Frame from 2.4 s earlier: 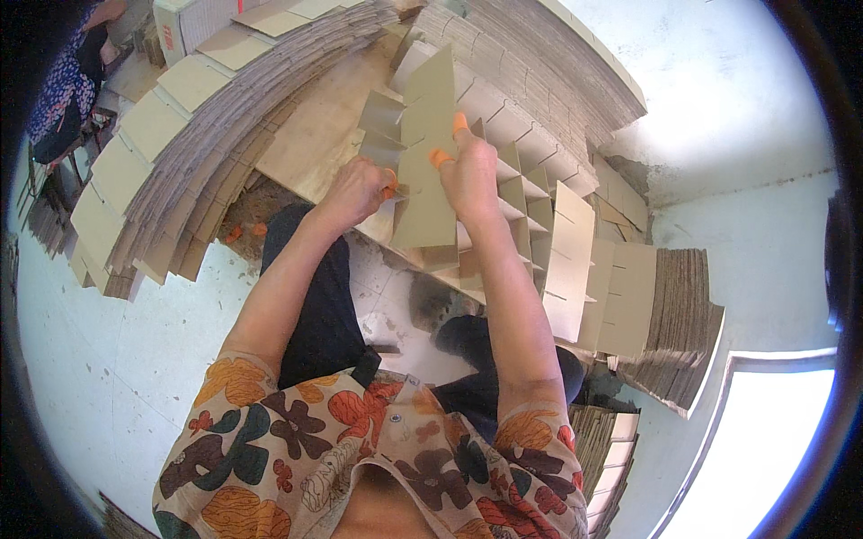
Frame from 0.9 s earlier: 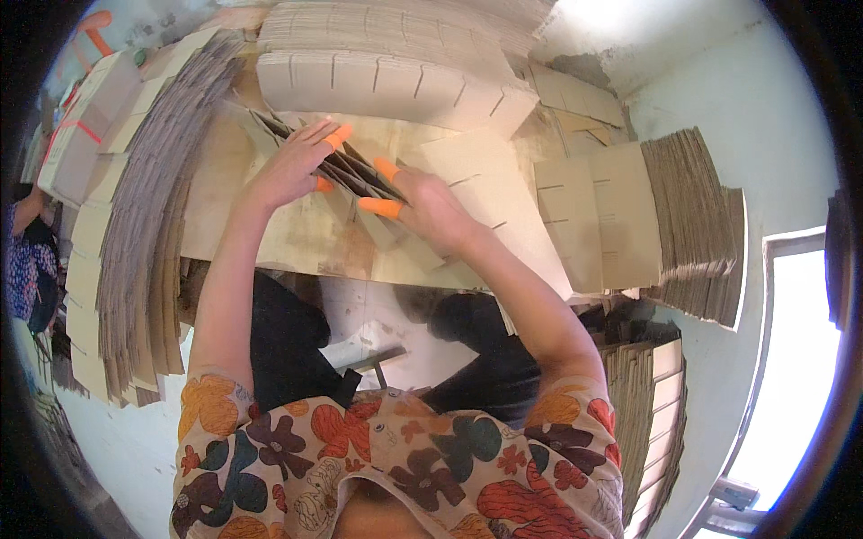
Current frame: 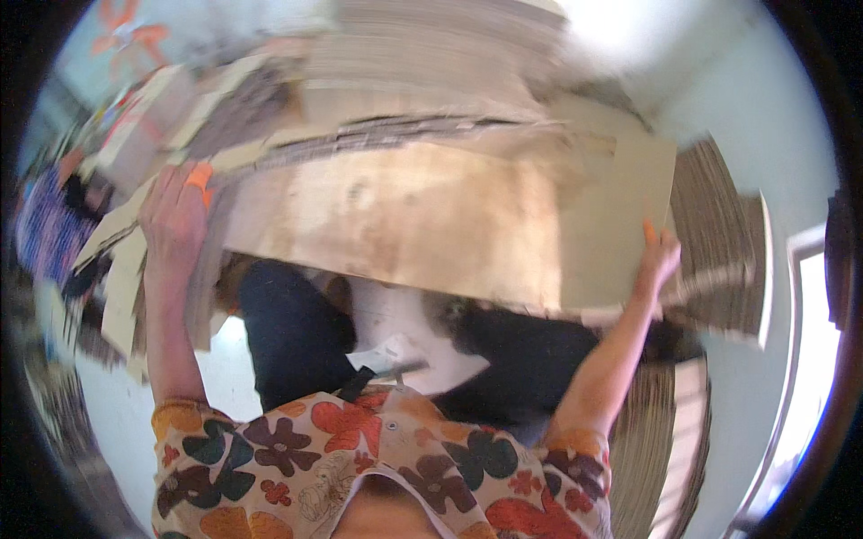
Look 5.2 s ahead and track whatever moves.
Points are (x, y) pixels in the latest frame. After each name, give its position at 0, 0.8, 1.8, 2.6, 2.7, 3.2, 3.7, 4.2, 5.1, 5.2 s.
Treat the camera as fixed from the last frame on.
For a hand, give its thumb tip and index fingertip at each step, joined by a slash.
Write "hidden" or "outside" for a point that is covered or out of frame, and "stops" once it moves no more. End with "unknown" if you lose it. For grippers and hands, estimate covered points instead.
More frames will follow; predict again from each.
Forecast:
assembled cardboard divider grid: (303, 146) (154, 182) hidden hidden hidden hidden hidden hidden hidden hidden
short slotted cardboard strip: (634, 216) (604, 204) (570, 128) (567, 134) (563, 135) (539, 127) (551, 123) (545, 125) (542, 139) (541, 138)
long slotted cardboard strip: hidden hidden (422, 121) (432, 165) (434, 165) (436, 167) (477, 181) (474, 192) (469, 205) (470, 205)
long slotted cardboard strip: hidden hidden hidden (438, 113) (438, 113) (438, 113) (438, 113) (429, 113) (481, 145) (481, 148)
left hand: (209, 188)/(205, 167) (158, 204)/(154, 201) (486, 119)/(488, 110) (494, 163)/(496, 163) (498, 166)/(499, 166) (511, 174)/(515, 170) (493, 127)/(490, 108) (486, 117)/(486, 116) (499, 123)/(491, 106) (490, 120)/(483, 99)
right hand: (644, 224)/(652, 237) (627, 214)/(629, 211) (583, 154)/(604, 137) (580, 163)/(586, 142) (577, 163)/(585, 141) (545, 184)/(565, 140) (545, 190)/(569, 151) (538, 191)/(570, 145) (545, 210)/(559, 162) (547, 213)/(560, 166)

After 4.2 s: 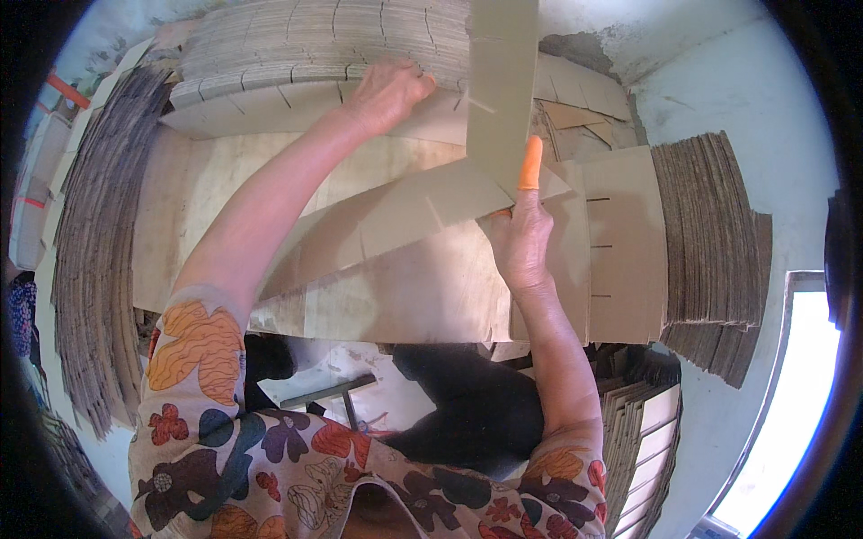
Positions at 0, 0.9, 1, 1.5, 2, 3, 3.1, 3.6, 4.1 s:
short slotted cardboard strip: (502, 108) (497, 124) (495, 124) (500, 144) (494, 141) (495, 163) (498, 165) (500, 178) (493, 196)
long slotted cardboard strip: (391, 218) (389, 231) (389, 232) (393, 249) (392, 250) (394, 278) (395, 281) (394, 301) (392, 307)
long slotted cardboard strip: (317, 108) (390, 159) (389, 166) (394, 185) (392, 184) (394, 200) (396, 204) (391, 220) (388, 233)
long slotted cardboard strip: hidden (311, 100) (311, 100) (311, 100) (326, 100) (317, 126) (325, 146) (315, 169) (314, 177)
left hand: (415, 92)/(414, 91) (432, 103)/(420, 78) (421, 96)/(410, 66) (410, 84)/(421, 78) (415, 80)/(425, 79) (430, 95)/(436, 92) (430, 105)/(435, 102) (428, 122)/(435, 116) (417, 130)/(422, 125)
right hand: (488, 202)/(539, 143) (498, 223)/(522, 162) (501, 229)/(522, 170) (504, 246)/(526, 188) (500, 245)/(523, 187) (504, 261)/(523, 197) (507, 267)/(527, 201) (510, 278)/(532, 214) (508, 290)/(522, 224)

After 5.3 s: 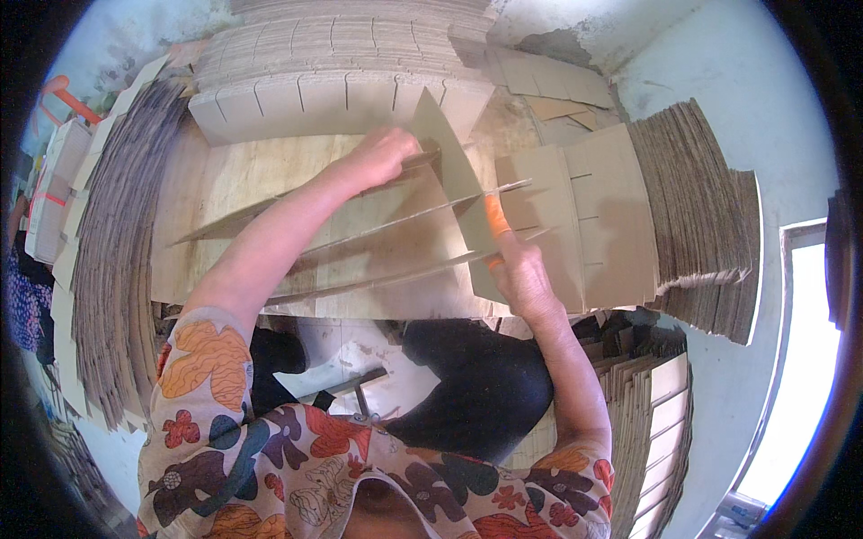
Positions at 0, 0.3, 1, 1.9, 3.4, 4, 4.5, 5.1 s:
short slotted cardboard strip: (461, 191) (456, 194) (465, 230) stops
long slotted cardboard strip: (388, 280) (385, 273) (355, 278) (337, 289) (306, 285) (332, 296) stops
long slotted cardboard strip: (378, 228) (376, 224) (329, 206) stops
long slotted cardboard strip: (321, 186) (312, 185) (318, 176) (318, 176) (318, 176) (308, 173) (324, 171) (312, 166)
short slotted cardboard strip: (614, 216) (614, 216) (614, 216) (585, 169) (422, 203) (425, 209) (423, 216) (424, 238)
left hand: (395, 158)/(401, 157) (395, 164)/(397, 155) (380, 166)/(372, 138) (329, 275)/(326, 255) (369, 254)/(364, 254) (370, 196)/(369, 174) (378, 201)/(372, 198) (337, 247)/(334, 221)
right hand: (498, 263)/(493, 204) (492, 256)/(484, 204) (537, 250)/(568, 214) (601, 229)/(640, 198) (452, 252)/(448, 195) (468, 250)/(457, 188) (462, 262)/(453, 197) (557, 260)/(590, 242)

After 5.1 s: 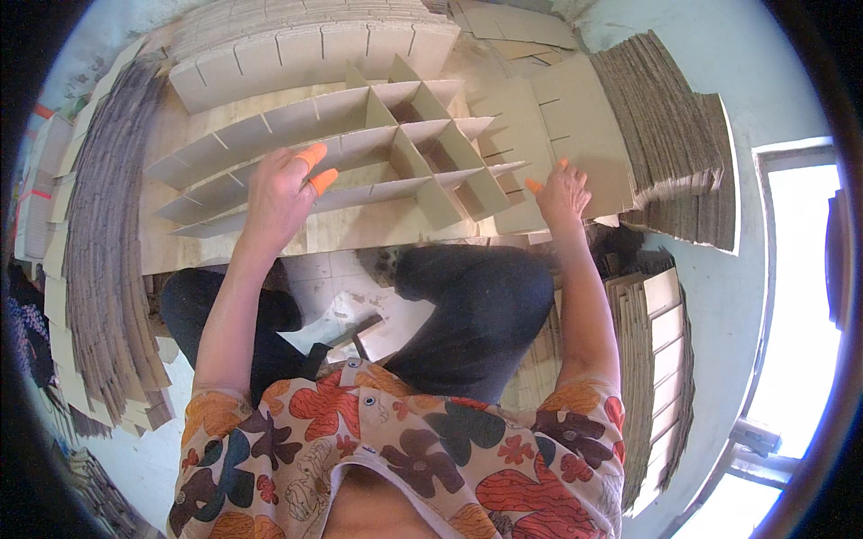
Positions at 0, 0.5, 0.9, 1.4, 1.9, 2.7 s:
long slotted cardboard strip: (344, 198) (344, 198) (313, 211) (306, 212) (307, 209) (342, 202)
short slotted cardboard strip: (583, 135) (562, 118) (383, 113) (349, 134) (347, 137) (354, 165)
left hand: (324, 174)/(320, 147) (318, 188)/(310, 163) (333, 199)/(333, 188) (336, 195)/(335, 188) (334, 190)/(336, 182) (331, 197)/(330, 185)
right hand: (535, 182)/(565, 163) (570, 156)/(589, 148) (449, 149)/(457, 82) (397, 153)/(388, 100) (385, 169)/(369, 122) (585, 155)/(631, 142)

